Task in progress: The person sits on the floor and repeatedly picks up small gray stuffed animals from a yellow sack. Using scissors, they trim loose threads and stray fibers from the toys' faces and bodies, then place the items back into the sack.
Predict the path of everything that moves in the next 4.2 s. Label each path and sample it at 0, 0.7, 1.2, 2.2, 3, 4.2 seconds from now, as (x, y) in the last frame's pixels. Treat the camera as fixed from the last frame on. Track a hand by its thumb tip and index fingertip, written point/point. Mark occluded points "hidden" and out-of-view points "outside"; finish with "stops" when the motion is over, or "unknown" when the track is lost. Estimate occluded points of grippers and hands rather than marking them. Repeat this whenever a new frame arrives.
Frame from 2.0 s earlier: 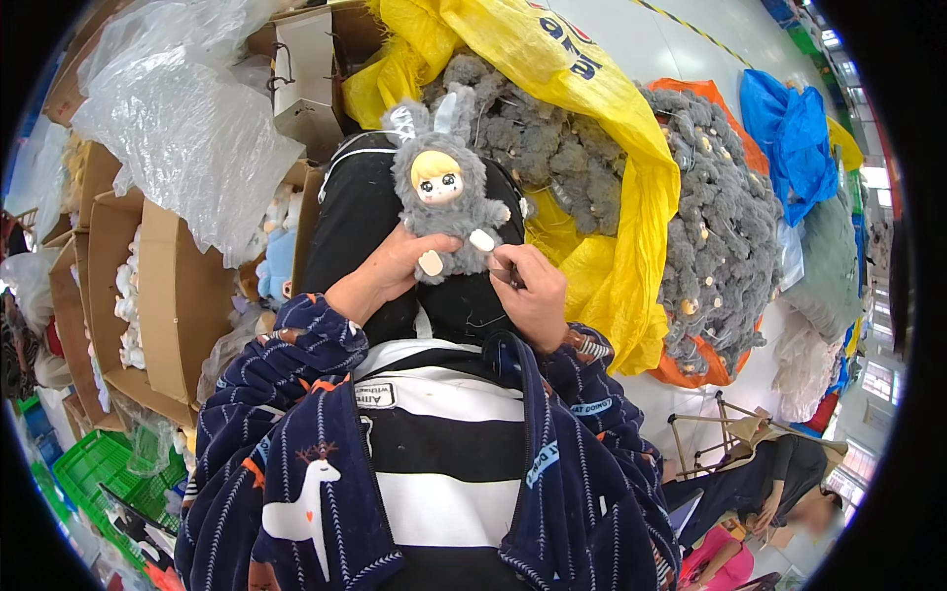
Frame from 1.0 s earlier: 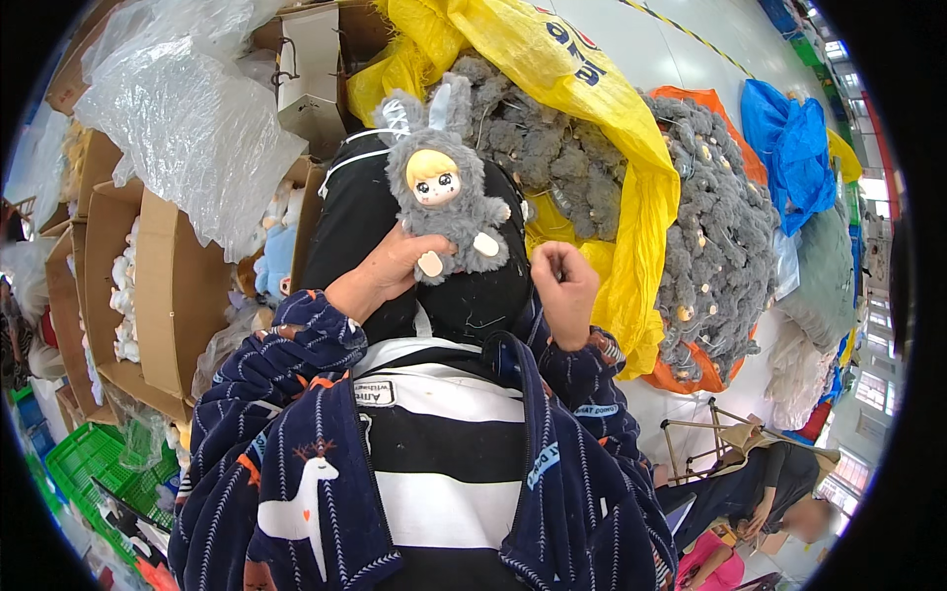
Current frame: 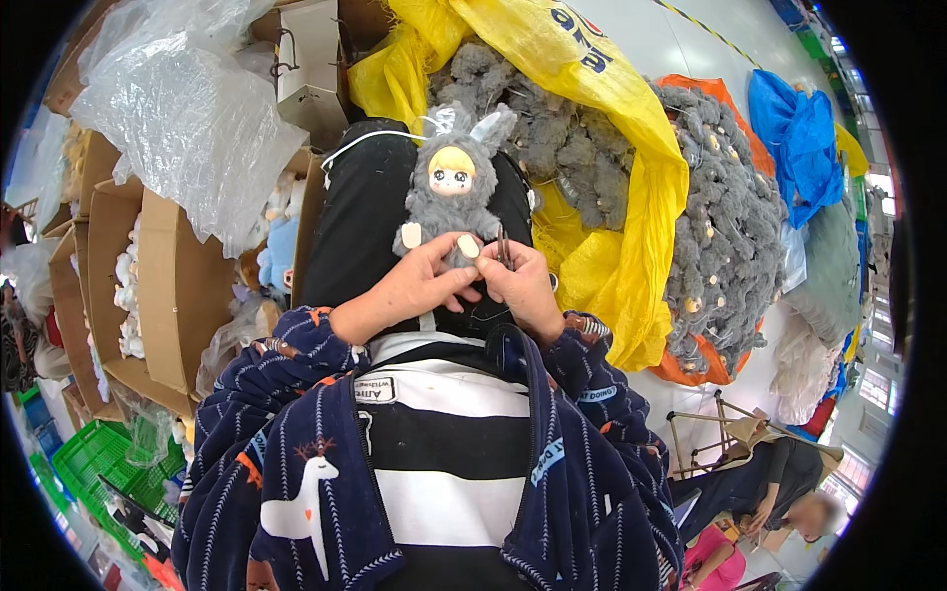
small thread snips: (505, 251) (488, 258) hidden hidden (483, 256) hidden
left hand: (474, 269)/(481, 247) (460, 257)/(482, 237) (456, 252)/(480, 238) (456, 251)/(479, 239) (450, 271)/(463, 228) (466, 248)/(465, 195)
right hand: (480, 261)/(478, 265) (490, 271)/(495, 239) (493, 269)/(494, 239) (484, 278)/(478, 254) (469, 265)/(479, 248) (491, 244)/(492, 233)

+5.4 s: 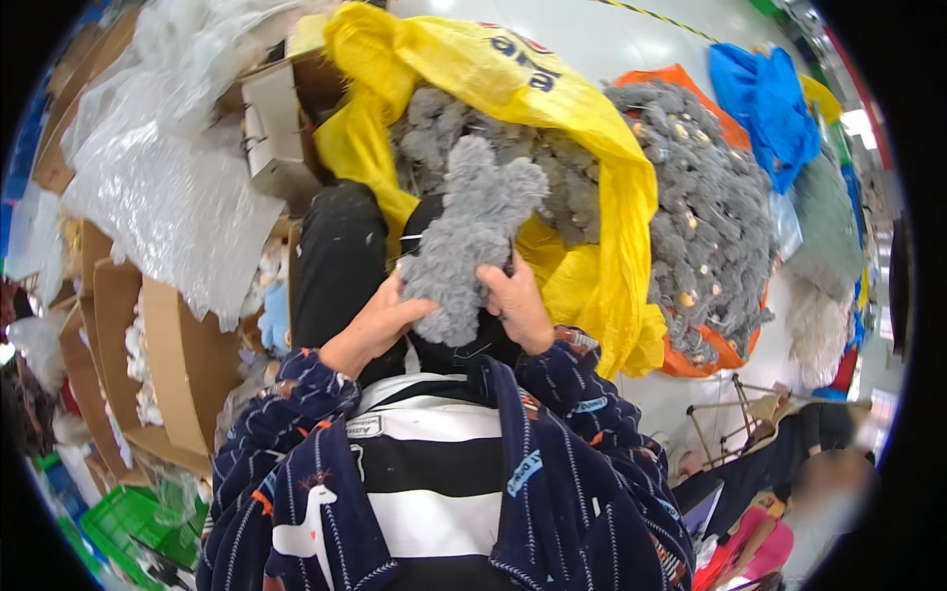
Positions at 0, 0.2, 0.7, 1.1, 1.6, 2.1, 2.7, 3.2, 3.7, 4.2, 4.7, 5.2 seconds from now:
gray plush bunny doll: (463, 248) (463, 246) (460, 250) (457, 246) (455, 244) (459, 244) (458, 239) (461, 242) (456, 235) (479, 213) hidden hidden
gray plush bunny doll: hidden hidden hidden hidden hidden hidden hidden hidden hidden hidden (502, 220) (460, 240)
small thread snips: hidden hidden (522, 281) (499, 263) (508, 247) hidden hidden hidden (502, 282) hidden hidden hidden
left hand: (434, 304)/(435, 262) (436, 302)/(437, 260) (438, 294)/(443, 264) (438, 290)/(440, 258) (438, 289)/(442, 258) (438, 287)/(441, 258) (435, 287)/(440, 259) (440, 293)/(443, 261) (434, 291)/(439, 259) (406, 272)/(417, 256) (426, 257)/(433, 243) (429, 251)/(432, 246)
right hand: (479, 271)/(481, 242) (468, 274)/(479, 235) (490, 282)/(498, 255) (472, 266)/(478, 250) (475, 247)/(483, 234) (473, 279)/(487, 277) (477, 270)/(495, 273) (468, 294)/(484, 295) (481, 301)/(487, 286) (533, 263)/(531, 244) (550, 195)/(547, 195) (464, 251)/(469, 236)

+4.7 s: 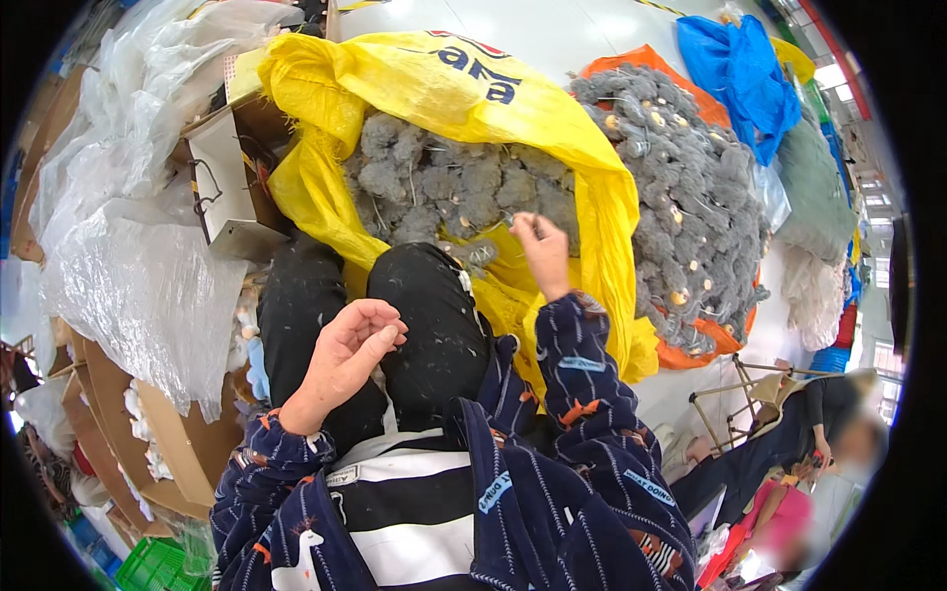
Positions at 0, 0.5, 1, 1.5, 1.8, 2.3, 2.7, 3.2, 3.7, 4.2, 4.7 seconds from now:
gray plush bunny doll: (473, 254) (436, 268) (452, 259) (504, 213) (394, 316) (384, 397) (402, 353) (429, 371) (435, 361) (415, 356) (420, 365)
small thread snips: hidden hidden hidden hidden hidden hidden (492, 340) (464, 368) (487, 339) (479, 348) (500, 301)
left hand: (390, 332)/(396, 313) (395, 316)/(399, 308) (401, 315)/(406, 309) (401, 306)/(399, 276) (403, 349)/(407, 298) (325, 396)/(348, 319) (394, 365)/(394, 332) (409, 385)/(392, 352) (412, 388)/(404, 371) (428, 387)/(430, 353) (435, 398)/(426, 351)
right hand: (522, 222)/(519, 220) (442, 279)/(446, 260) (439, 288)/(446, 265) (514, 241)/(512, 229) (434, 345)/(433, 296) (459, 412)/(441, 336) (453, 355)/(457, 321) (434, 387)/(439, 379) (458, 374)/(457, 370) (450, 354)/(461, 334) (467, 311)/(467, 286)

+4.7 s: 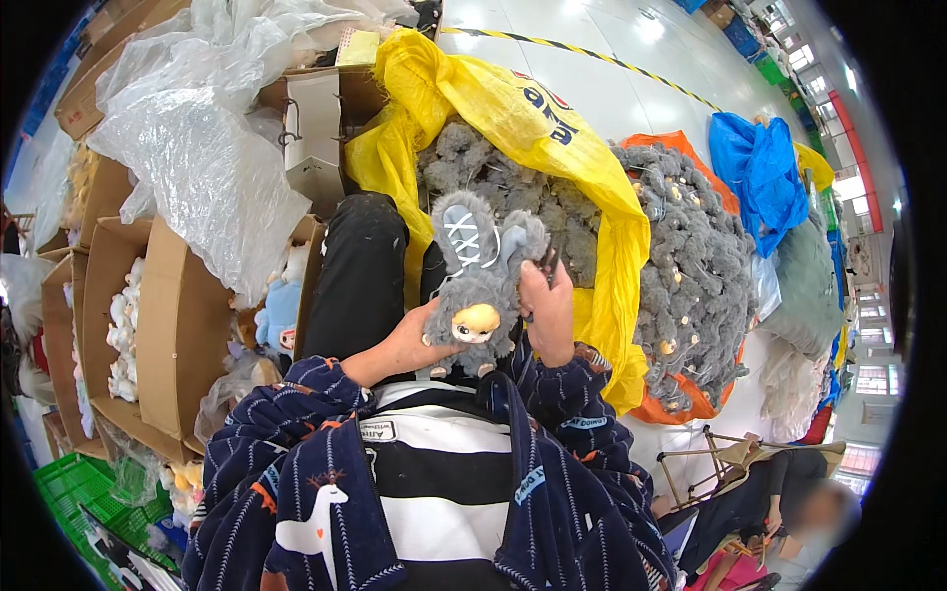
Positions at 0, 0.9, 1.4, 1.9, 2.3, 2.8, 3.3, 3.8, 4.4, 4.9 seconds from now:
gray plush bunny doll: (476, 300) (483, 306) (478, 303) (456, 271) (459, 269) (458, 270) (437, 246) (437, 248) (419, 238) (425, 256)
small thread snips: (549, 267) (563, 284) (570, 293) hidden hidden hidden (496, 306) (522, 301) hidden hidden
left hand: (466, 349)/(469, 307) (463, 356)/(470, 311) (459, 338)/(466, 302) (453, 308)/(456, 282) (460, 316)/(457, 285) (452, 304)/(452, 279) (440, 306)/(451, 271) (445, 321)/(463, 290) (426, 265)/(434, 246) (430, 266)/(428, 241)
right hand: (523, 267)/(525, 252) (518, 263)/(522, 248) (581, 254)/(566, 256) (492, 313)/(491, 299) (467, 296)/(478, 252) (472, 286)/(487, 255) (471, 309)/(472, 295) (494, 301)/(496, 299) (480, 321)/(479, 304) (458, 317)/(474, 284)

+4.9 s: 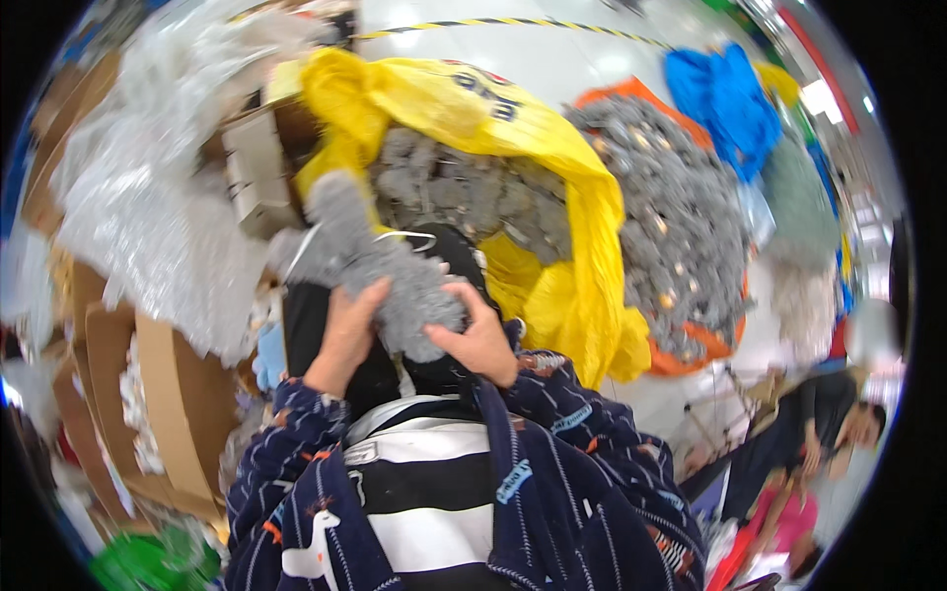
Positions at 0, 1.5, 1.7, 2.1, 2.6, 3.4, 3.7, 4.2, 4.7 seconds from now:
gray plush bunny doll: hidden hidden hidden hidden hidden hidden (518, 187) (518, 187) (490, 167)
large yellow woven sack: (481, 199) (481, 199) (481, 199) (481, 199) (463, 191) (478, 184) (499, 177) (484, 209) (474, 193)
left hand: (388, 287)/(384, 261) (412, 286)/(419, 274) (416, 284)/(422, 272) (401, 272)/(408, 264) (395, 253)/(381, 264) (348, 157)/(377, 143) (289, 146)/(323, 124) (275, 190)/(248, 177) (349, 203)/(330, 200)
right hand: (428, 330)/(438, 293) (431, 309)/(432, 307) (442, 314)/(446, 316) (453, 304)/(453, 307) (496, 295)/(496, 298) (535, 259)/(542, 260) (551, 250)/(554, 266) (525, 267)/(530, 272) (469, 212)/(483, 202)

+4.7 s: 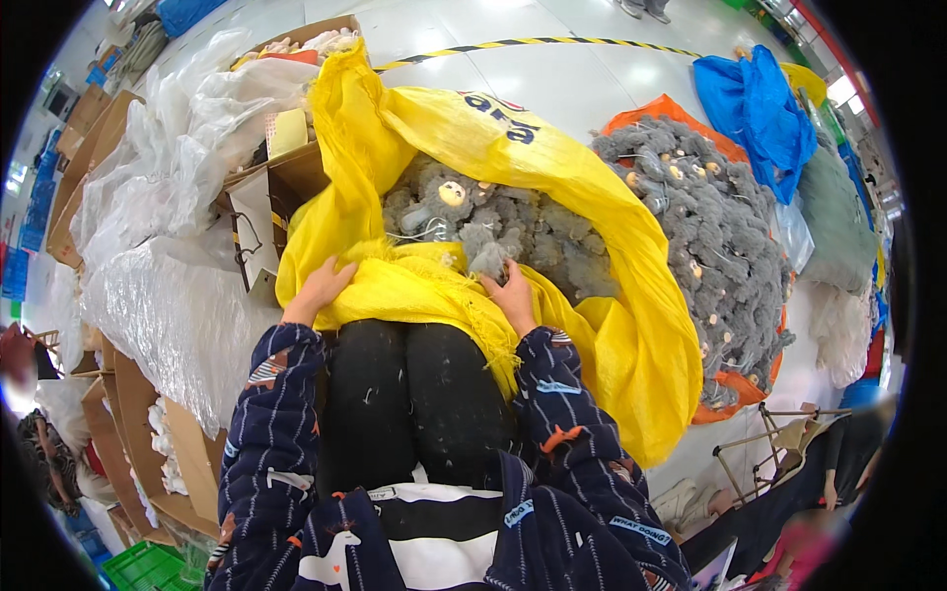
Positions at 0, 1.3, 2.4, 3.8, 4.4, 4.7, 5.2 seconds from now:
gray plush bunny doll: (488, 251) (225, 590) (287, 531) (243, 460) (213, 463) (211, 467) (215, 429)
small thread snips: hidden hidden hidden (475, 387) (450, 414) (456, 382) (438, 411)
large yellow woven sack: (488, 251) (439, 293) stops
left hand: (355, 268)/(339, 260) (423, 436)/(424, 376) (385, 361)/(392, 349) (387, 388)/(408, 365) (401, 377)/(411, 346) (384, 366)/(398, 340) (342, 347)/(359, 313)
right hand: (482, 276)/(498, 261) (484, 311)/(464, 309) (445, 389)/(453, 362) (433, 387)/(438, 356) (426, 407)/(430, 390) (435, 386)/(439, 390) (424, 404)/(424, 393)

